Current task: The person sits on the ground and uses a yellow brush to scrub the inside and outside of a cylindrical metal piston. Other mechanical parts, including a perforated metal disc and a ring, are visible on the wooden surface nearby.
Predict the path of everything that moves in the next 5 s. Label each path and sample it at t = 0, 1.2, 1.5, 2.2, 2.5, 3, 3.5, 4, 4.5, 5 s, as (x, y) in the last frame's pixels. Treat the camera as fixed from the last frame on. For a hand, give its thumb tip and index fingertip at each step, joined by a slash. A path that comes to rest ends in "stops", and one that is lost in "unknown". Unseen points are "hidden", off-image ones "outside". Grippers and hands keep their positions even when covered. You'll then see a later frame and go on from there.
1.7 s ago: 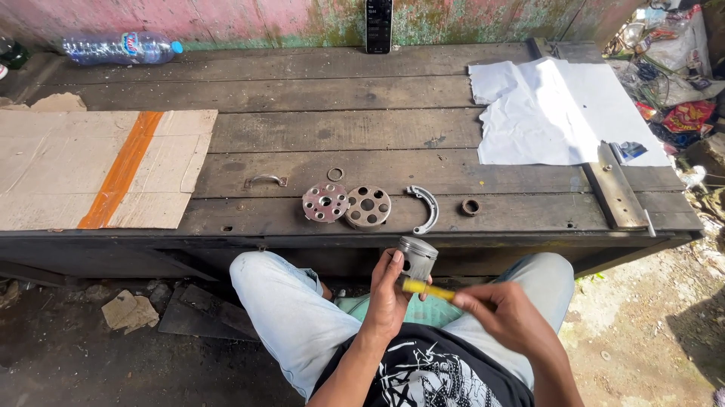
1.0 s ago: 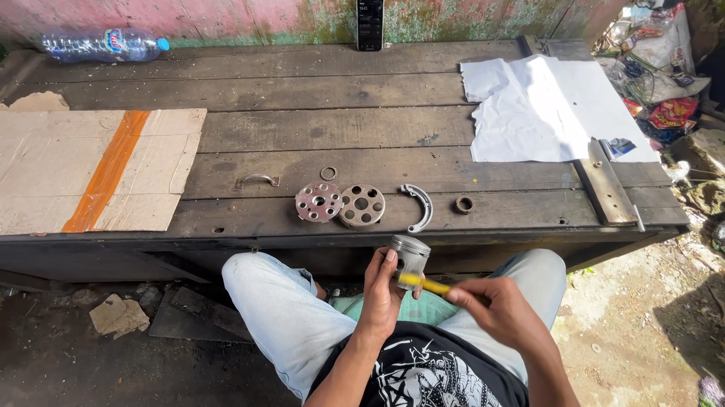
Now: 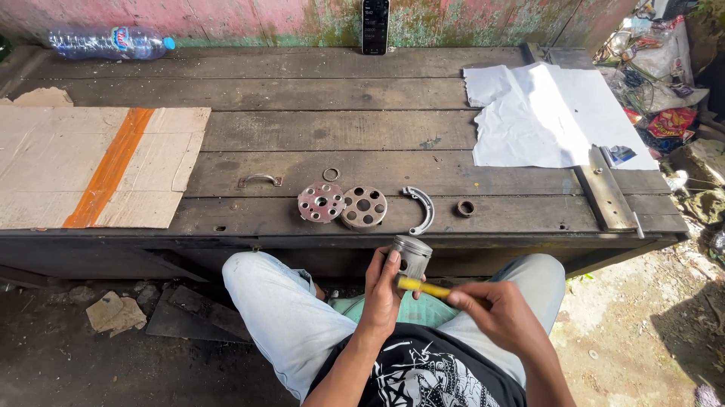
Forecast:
yellow brush: (432, 289) (442, 269) (434, 293) (434, 294) (442, 270) (438, 277) (430, 295) (435, 289) (438, 278) (442, 281)
left hand: (396, 255)/(404, 254) (393, 253)/(402, 257) (394, 254)/(403, 258) (394, 254)/(402, 257) (390, 252)/(401, 259) (388, 252)/(397, 258) (385, 253)/(397, 259) stops
right hand: (451, 300)/(445, 298) (459, 283)/(453, 288) (451, 301)/(450, 314) (449, 303)/(450, 316) (461, 283)/(453, 286) (457, 286)/(453, 299) (450, 302)/(446, 313) (455, 296)/(451, 306) (461, 285)/(455, 290) (466, 291)/(461, 294)

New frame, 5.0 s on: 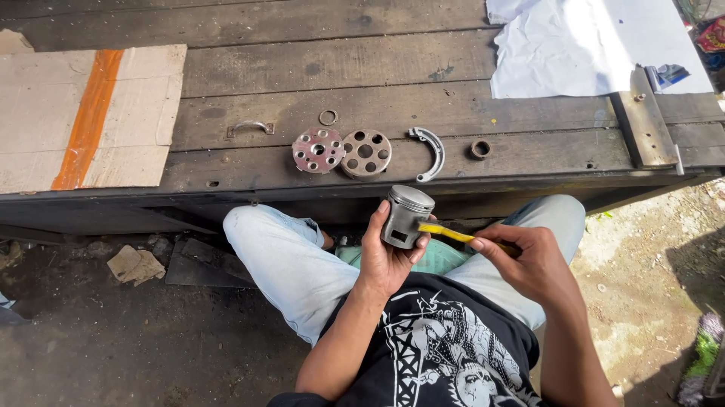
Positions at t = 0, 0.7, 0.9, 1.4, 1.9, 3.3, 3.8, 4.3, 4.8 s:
cylindrical metal piston: (407, 216) (405, 218) (404, 218) (403, 218) (410, 219) (408, 219) (415, 220) (431, 237) (411, 220)
yellow brush: (451, 233) (447, 239) (443, 240) (451, 239) (441, 244) (454, 237) (446, 236) (455, 211) (445, 238)
left hand: (384, 202)/(420, 210) (383, 207)/(414, 215) (381, 207)/(417, 214) (386, 210)/(409, 220) (391, 209)/(419, 218) (403, 216)/(417, 217) (406, 216)/(422, 217) (420, 219)/(434, 215) (395, 205)/(415, 212)
right hand: (478, 243)/(471, 246) (472, 247)/(464, 247) (463, 248)/(457, 248) (475, 245)/(469, 248) (463, 252)/(458, 254) (473, 246)/(474, 249) (465, 243)/(465, 246) (476, 224)/(462, 231) (466, 246)/(462, 263)

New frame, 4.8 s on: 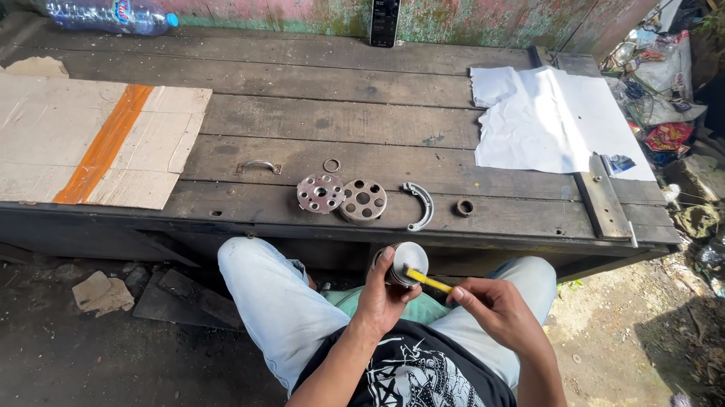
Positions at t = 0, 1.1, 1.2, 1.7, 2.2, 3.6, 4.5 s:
yellow brush: (434, 284) (438, 287) (443, 274) (445, 273) (439, 296) (451, 271) (447, 286)
right hand: (453, 292)/(448, 309) (457, 295)/(457, 314) (461, 285)/(457, 302) (463, 286)/(462, 303) (459, 301)/(457, 315) (472, 282)/(468, 299) (466, 296)/(461, 311)

